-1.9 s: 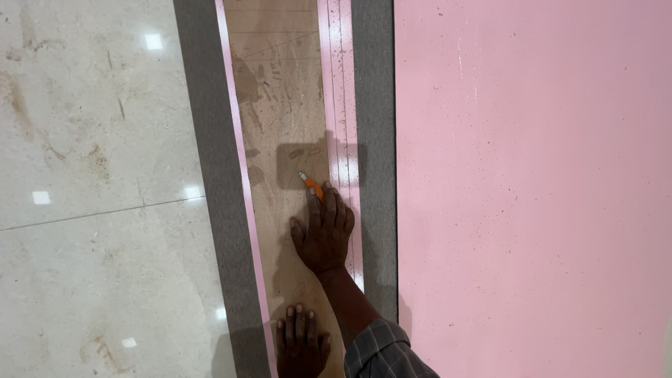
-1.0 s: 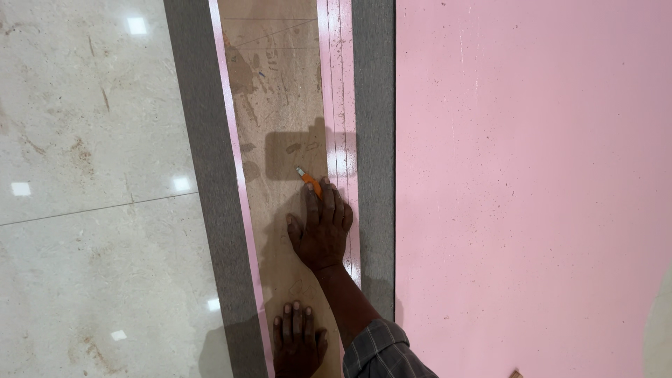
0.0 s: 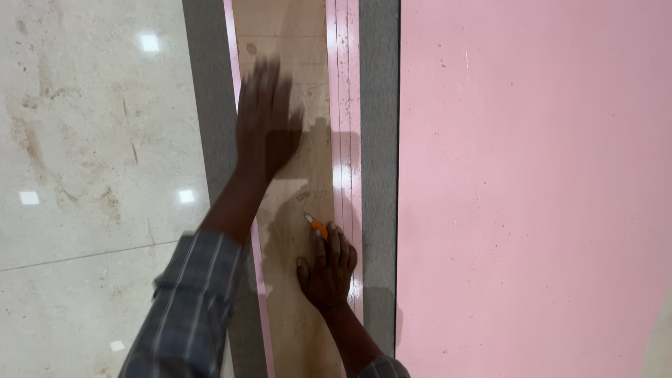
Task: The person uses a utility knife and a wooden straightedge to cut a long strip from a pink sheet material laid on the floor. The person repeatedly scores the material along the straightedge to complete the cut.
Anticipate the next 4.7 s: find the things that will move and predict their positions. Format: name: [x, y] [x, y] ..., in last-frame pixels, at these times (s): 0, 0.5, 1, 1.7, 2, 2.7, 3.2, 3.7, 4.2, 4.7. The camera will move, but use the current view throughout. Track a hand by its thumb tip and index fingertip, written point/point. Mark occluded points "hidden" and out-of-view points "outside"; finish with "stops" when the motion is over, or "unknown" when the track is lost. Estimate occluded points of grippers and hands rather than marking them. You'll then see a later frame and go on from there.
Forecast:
orange utility knife: [318, 227] [319, 228] [351, 2] outside outside outside outside outside outside outside
left hand: [299, 115]/[285, 80] [309, 79]/[289, 40] [307, 85]/[286, 46] [311, 87]/[286, 45] [310, 60]/[292, 15] outside outside outside outside outside
right hand: [301, 257]/[321, 231] [307, 250]/[320, 228] [349, 33]/[344, 6] outside outside outside outside outside outside outside

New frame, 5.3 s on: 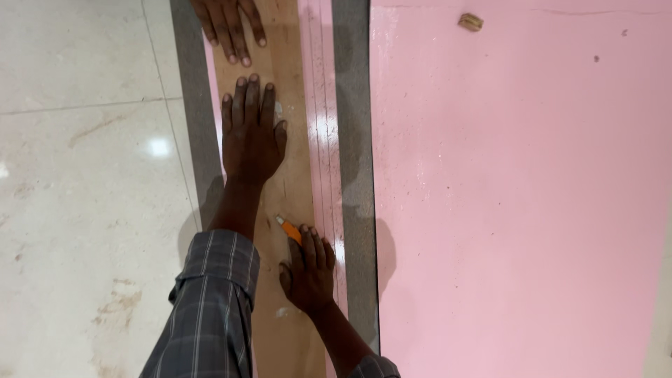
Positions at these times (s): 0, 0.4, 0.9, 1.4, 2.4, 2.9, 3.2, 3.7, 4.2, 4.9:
orange utility knife: [291, 230] [290, 232] [289, 234] [300, 86] [301, 87] [301, 88] [322, 45] outside outside outside
left hand: [282, 128]/[268, 92] [283, 120]/[268, 85] [281, 119]/[267, 84] [278, 118]/[268, 87] outside outside outside stops
right hand: [285, 263]/[294, 238] [285, 261]/[292, 237] [283, 263]/[292, 239] [286, 120]/[297, 91] [289, 116]/[300, 89] [291, 117]/[300, 91] [316, 64]/[321, 47] outside outside outside

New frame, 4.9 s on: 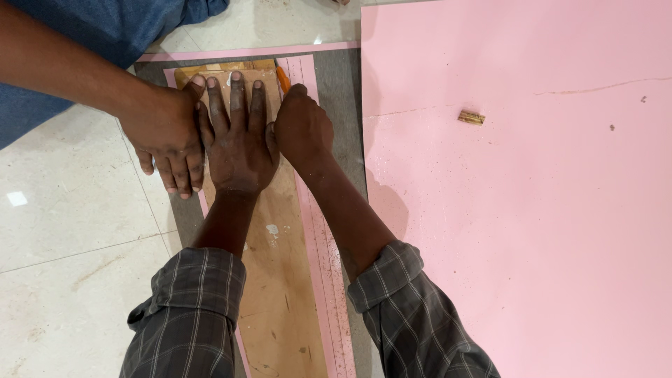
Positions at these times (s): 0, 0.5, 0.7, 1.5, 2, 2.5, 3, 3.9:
orange utility knife: [284, 79] [284, 77] [287, 77] [283, 78] [282, 75] [283, 79] [294, 154] [294, 90]
right hand: [284, 116]/[294, 107] [288, 104]/[294, 103] [291, 95]/[297, 97] [279, 122]/[296, 105] [282, 113]/[294, 105] [279, 114]/[296, 103] [301, 172]/[304, 175] [299, 107]/[300, 118]

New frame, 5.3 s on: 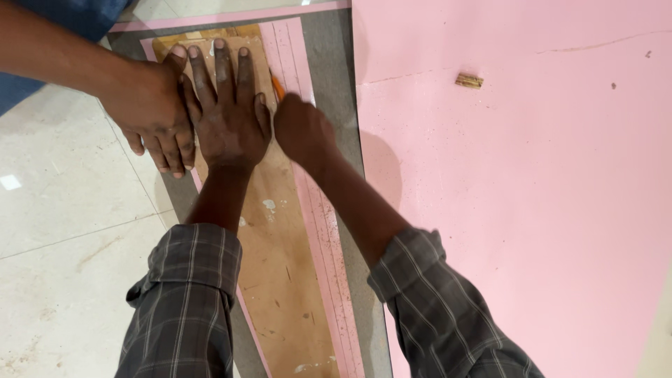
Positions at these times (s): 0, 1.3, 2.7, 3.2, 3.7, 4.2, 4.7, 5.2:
orange utility knife: [277, 87] [269, 47] [298, 189] [309, 222] [298, 137] [281, 123] [309, 248] [326, 262]
left hand: [260, 96]/[242, 50] [260, 96]/[243, 51] [256, 91]/[238, 48] [267, 121]/[245, 88] [297, 227]/[282, 198] stops
right hand: [286, 109]/[290, 113] [272, 70]/[280, 81] [303, 207]/[310, 210] [314, 235]/[322, 236] [308, 148]/[301, 171] [292, 133]/[292, 157] [317, 260]/[316, 271] [338, 277]/[333, 290]

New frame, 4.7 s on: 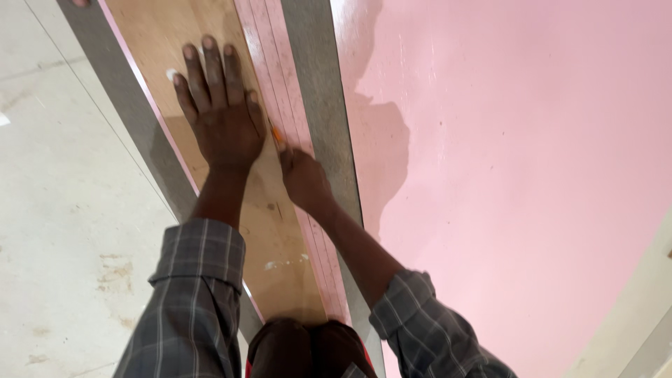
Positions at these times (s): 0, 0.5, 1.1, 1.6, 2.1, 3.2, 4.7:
orange utility knife: [277, 136] [297, 152] outside [275, 122] [313, 249] [286, 159] [292, 174]
left hand: [247, 92]/[225, 50] [245, 91]/[225, 50] [249, 89]/[227, 49] [247, 87]/[226, 49] [255, 113]/[229, 82] [277, 188]/[258, 162] [301, 287]/[283, 238]
right hand: [286, 149]/[288, 166] [309, 167]/[305, 186] outside/[248, 40] [284, 138]/[287, 154] [320, 255]/[322, 264] [296, 171]/[299, 183] [300, 186]/[299, 194]

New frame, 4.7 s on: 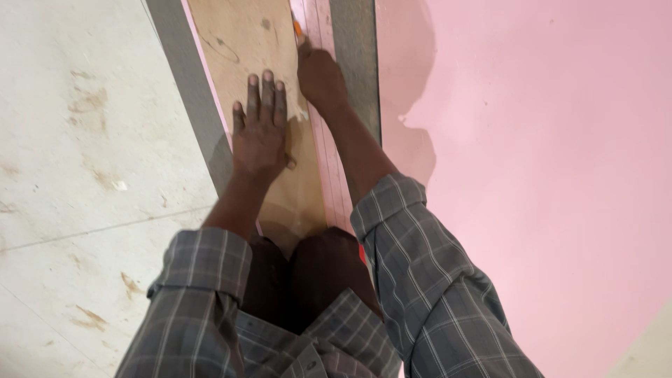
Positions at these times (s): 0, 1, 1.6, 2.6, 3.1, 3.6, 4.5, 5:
orange utility knife: [298, 29] [324, 136] [315, 112] [340, 230] [320, 138] [323, 161] [340, 240] [327, 192]
left hand: [295, 162]/[276, 81] [311, 216]/[294, 146] [307, 210]/[292, 143] [316, 209]/[294, 181] [317, 203]/[298, 176] [314, 201]/[296, 175] [322, 254]/[307, 234] [323, 255]/[308, 236]
right hand: [305, 43]/[306, 67] [332, 148]/[331, 165] [315, 123]/[321, 133] [344, 239]/[342, 252] [328, 147]/[324, 171] [329, 168]/[327, 182] [347, 251]/[344, 264] [333, 198]/[329, 214]

